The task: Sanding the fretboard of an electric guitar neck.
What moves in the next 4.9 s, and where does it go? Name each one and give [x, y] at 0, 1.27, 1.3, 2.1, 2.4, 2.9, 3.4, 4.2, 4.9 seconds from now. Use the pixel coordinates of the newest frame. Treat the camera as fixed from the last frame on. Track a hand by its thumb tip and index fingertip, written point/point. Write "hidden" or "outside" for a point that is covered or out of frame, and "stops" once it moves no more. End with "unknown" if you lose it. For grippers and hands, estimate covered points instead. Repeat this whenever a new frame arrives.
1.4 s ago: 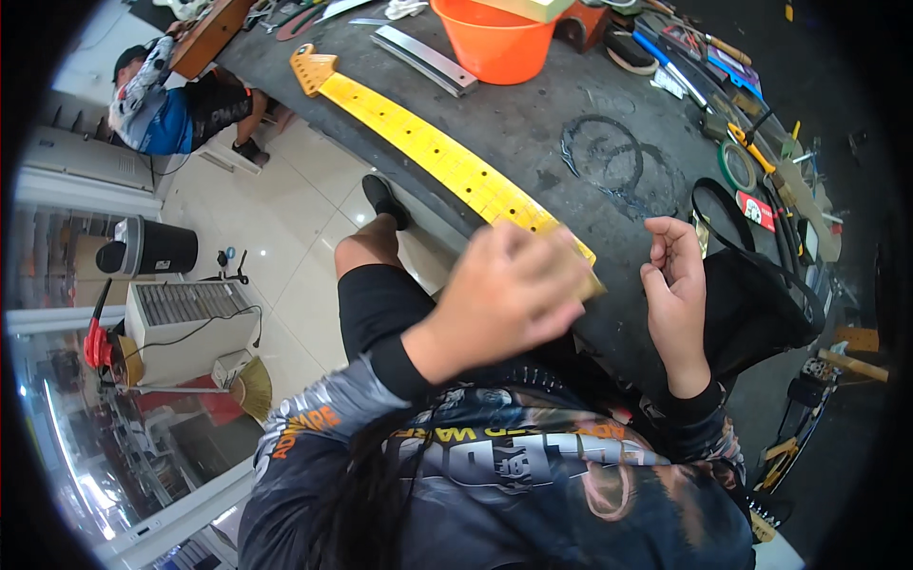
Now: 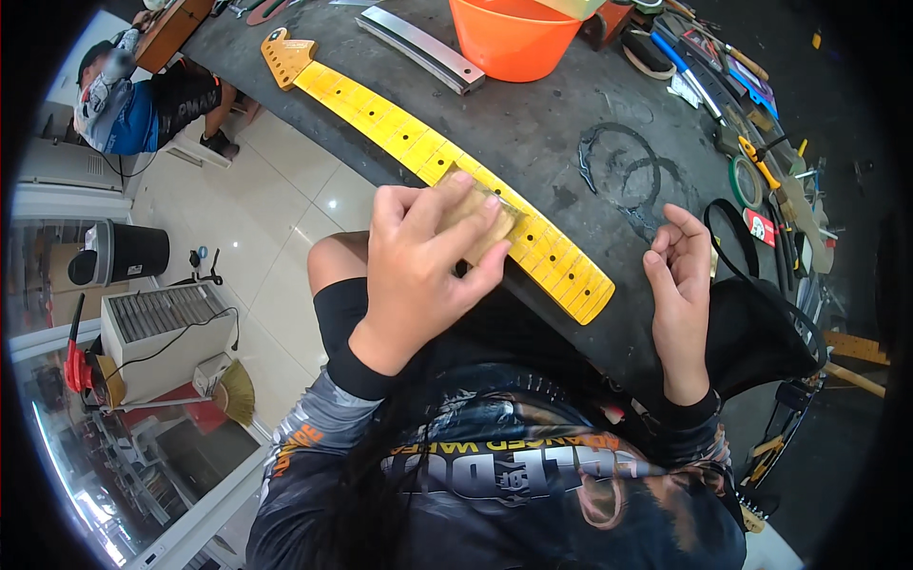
small sanding block with dark sandpaper: [478, 218] [513, 244] [556, 279] [522, 208] [530, 206] [608, 281] [583, 244] [552, 218] [543, 212]
left hand: [516, 274]/[528, 240] [522, 276]/[531, 256] [543, 296]/[551, 276] [552, 253]/[558, 230] [558, 252]/[565, 226] [600, 301]/[611, 268] [577, 271]/[586, 237] [576, 270]/[578, 234] [557, 246]/[560, 212]
right hand: [648, 253]/[664, 207] [653, 260]/[669, 211] [652, 260]/[669, 211] [665, 262]/[682, 209] [673, 261]/[695, 210] [673, 264]/[693, 210] [673, 296]/[696, 212] stops

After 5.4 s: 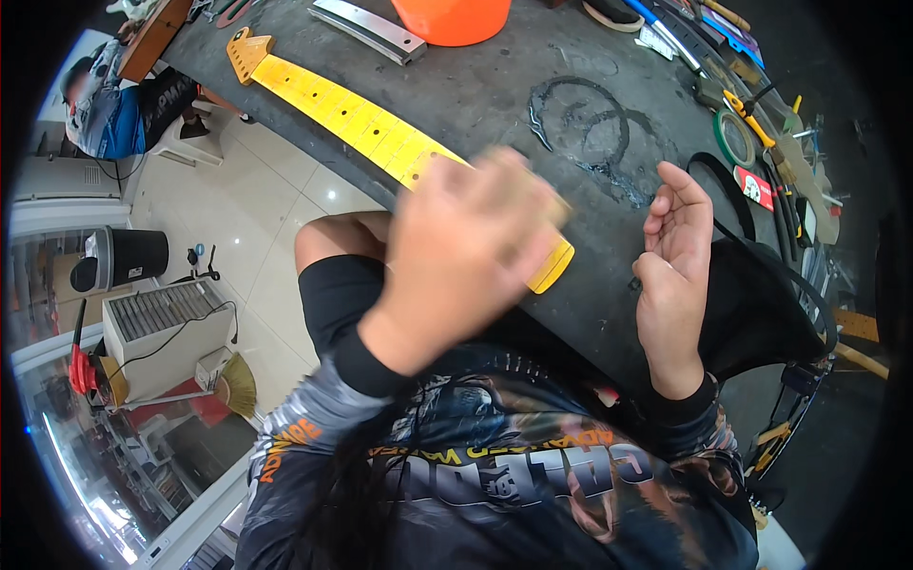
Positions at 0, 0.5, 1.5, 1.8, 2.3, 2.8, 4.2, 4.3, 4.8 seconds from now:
small sanding block with dark sandpaper: [525, 199] [560, 232] [563, 243] [565, 253] [406, 126] [552, 243] [391, 115] [371, 97] [271, 55]
left hand: [532, 230]/[535, 194] [552, 258]/[560, 216] [556, 276]/[567, 240] [560, 272]/[569, 236] [471, 181]/[473, 154] [543, 254]/[542, 235] [384, 140]/[388, 113] [368, 137]/[370, 107] [307, 74]/[301, 57]
right hand: [643, 267]/[657, 163] [637, 269]/[649, 166] [637, 272]/[654, 167] [659, 227]/[678, 163] [683, 213]/[677, 167] [648, 220]/[657, 172] [554, 313]/[587, 248] stops

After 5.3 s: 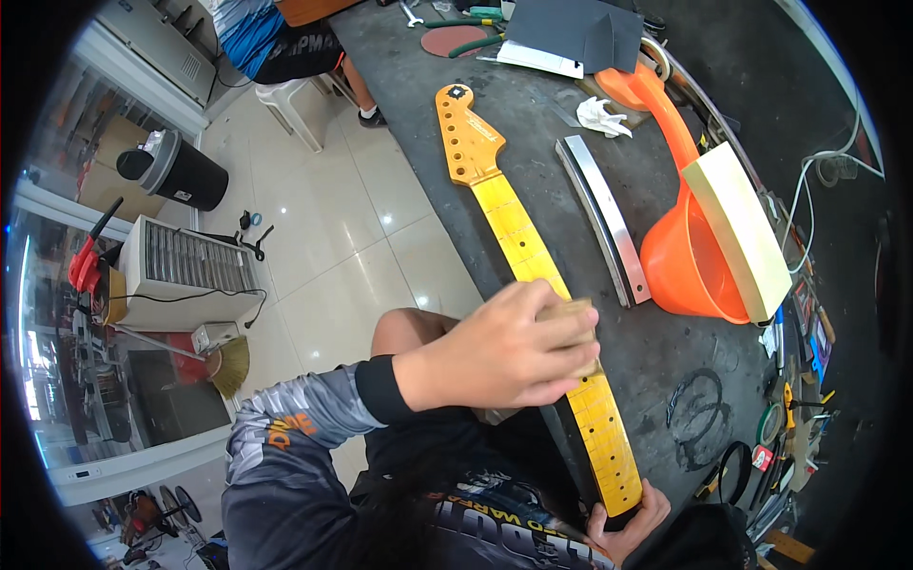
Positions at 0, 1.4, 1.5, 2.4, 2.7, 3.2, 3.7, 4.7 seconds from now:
small sanding block with dark sandpaper: [573, 335] [501, 220] [505, 226] [537, 304] [566, 365] [515, 247] [557, 337] [601, 363]
left hand: [558, 343]/[582, 323] [508, 273]/[528, 249] [504, 268]/[522, 240] [518, 327]/[543, 303] [544, 374]/[574, 356] [520, 297]/[541, 270] [537, 356]/[565, 335] [583, 393]/[594, 385]

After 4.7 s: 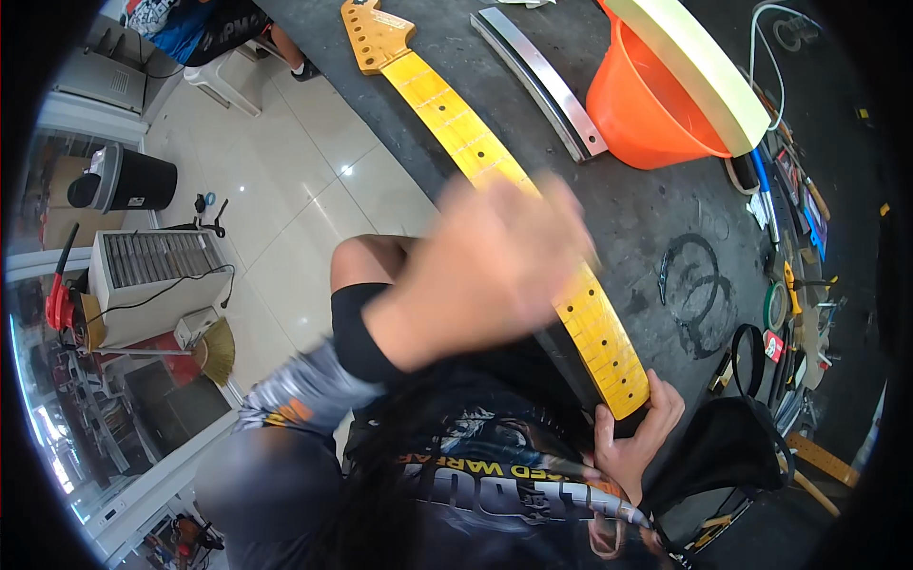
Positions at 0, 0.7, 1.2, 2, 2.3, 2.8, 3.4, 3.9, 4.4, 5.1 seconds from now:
small sanding block with dark sandpaper: [564, 225] [513, 150] [592, 282] [581, 265] [606, 331] [507, 175] [527, 198] [616, 325] [608, 303] [616, 319]
left hand: [549, 265]/[560, 252] [529, 215]/[541, 194] [566, 288]/[583, 276] [561, 278]/[580, 247] [589, 330]/[611, 304] [542, 232]/[555, 207] [551, 262]/[573, 232] [592, 344]/[614, 321] [582, 318]/[603, 293] [591, 345]/[616, 317]
right hand: [603, 411]/[651, 373] [604, 411]/[653, 374] [599, 406]/[651, 372] [571, 364]/[636, 313] [571, 363]/[667, 300] [575, 364]/[680, 298] [633, 384]/[678, 311] [674, 363]/[693, 339] [683, 365]/[698, 339] [682, 371]/[701, 348]

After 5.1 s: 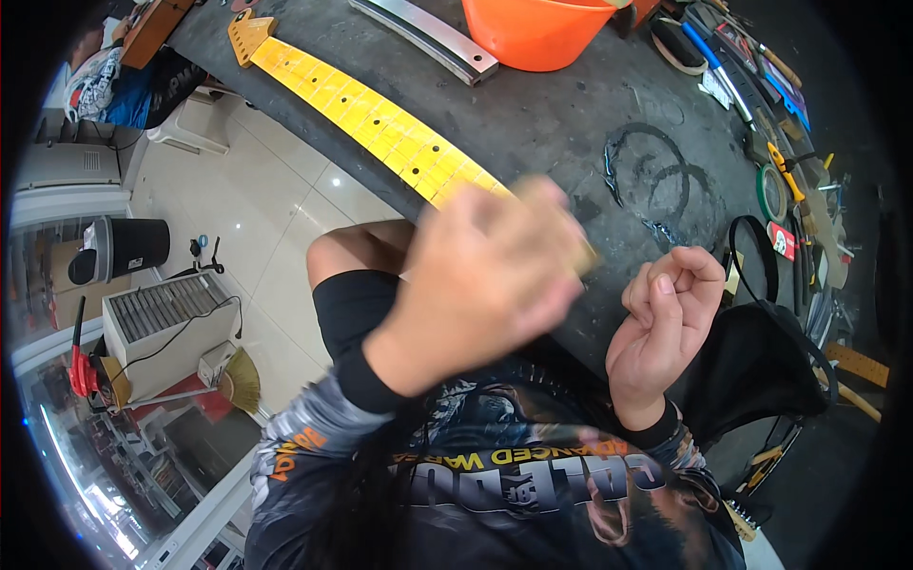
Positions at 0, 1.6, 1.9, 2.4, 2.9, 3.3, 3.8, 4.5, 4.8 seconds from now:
small sanding block with dark sandpaper: [556, 231] [483, 167] [500, 176] [488, 172] [558, 273] [427, 174] [526, 267] [431, 188] [388, 156]
left hand: [538, 267]/[551, 227] [536, 246]/[544, 214] [515, 223]/[522, 181] [525, 233]/[534, 196] [534, 298]/[553, 262] [470, 236]/[483, 193] [505, 306]/[526, 262] [469, 257]/[477, 215] [397, 189]/[399, 141]

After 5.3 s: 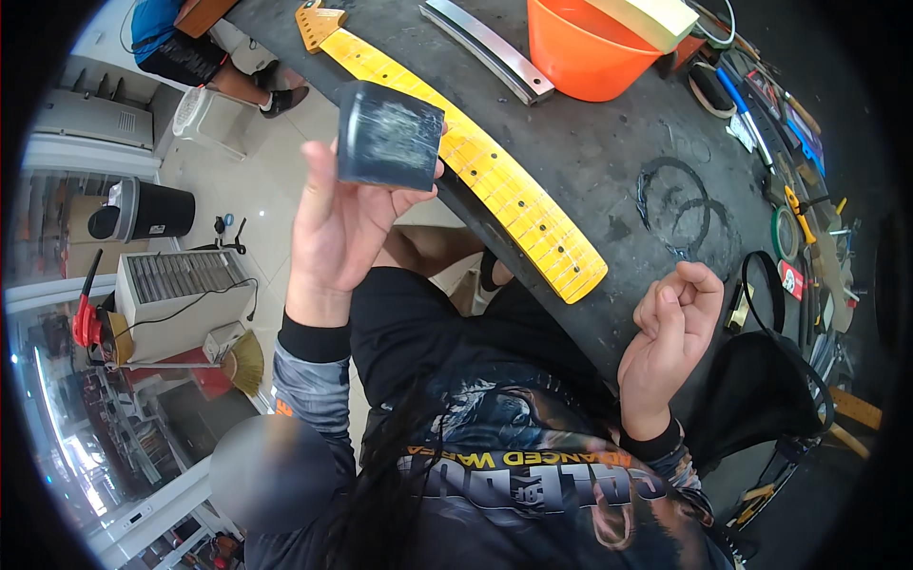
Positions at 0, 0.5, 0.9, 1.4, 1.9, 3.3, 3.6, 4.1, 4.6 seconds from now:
small sanding block with dark sandpaper: [389, 137] [565, 290] [522, 237] [366, 134] [454, 200] [408, 37] outside [609, 13] hidden
long pale yellow block: [645, 17] [645, 17] [645, 17] [645, 17] [645, 17] [582, 15] [649, 13] [681, 22] [682, 25]
left hand: [308, 148]/[398, 113] [546, 303]/[572, 254] [516, 280]/[540, 227] [284, 134]/[383, 84] [375, 178]/[472, 162] [334, 31]/[419, 14] outside [594, 11]/outside [598, 61]/[580, 34]
right hand: [667, 287]/[682, 261] [666, 289]/[680, 261] [669, 285]/[684, 257] [616, 282]/[642, 247] [474, 259]/[468, 148] [621, 27]/[613, 2] outside [718, 3]/[691, 11] [714, 23]/[693, 5]

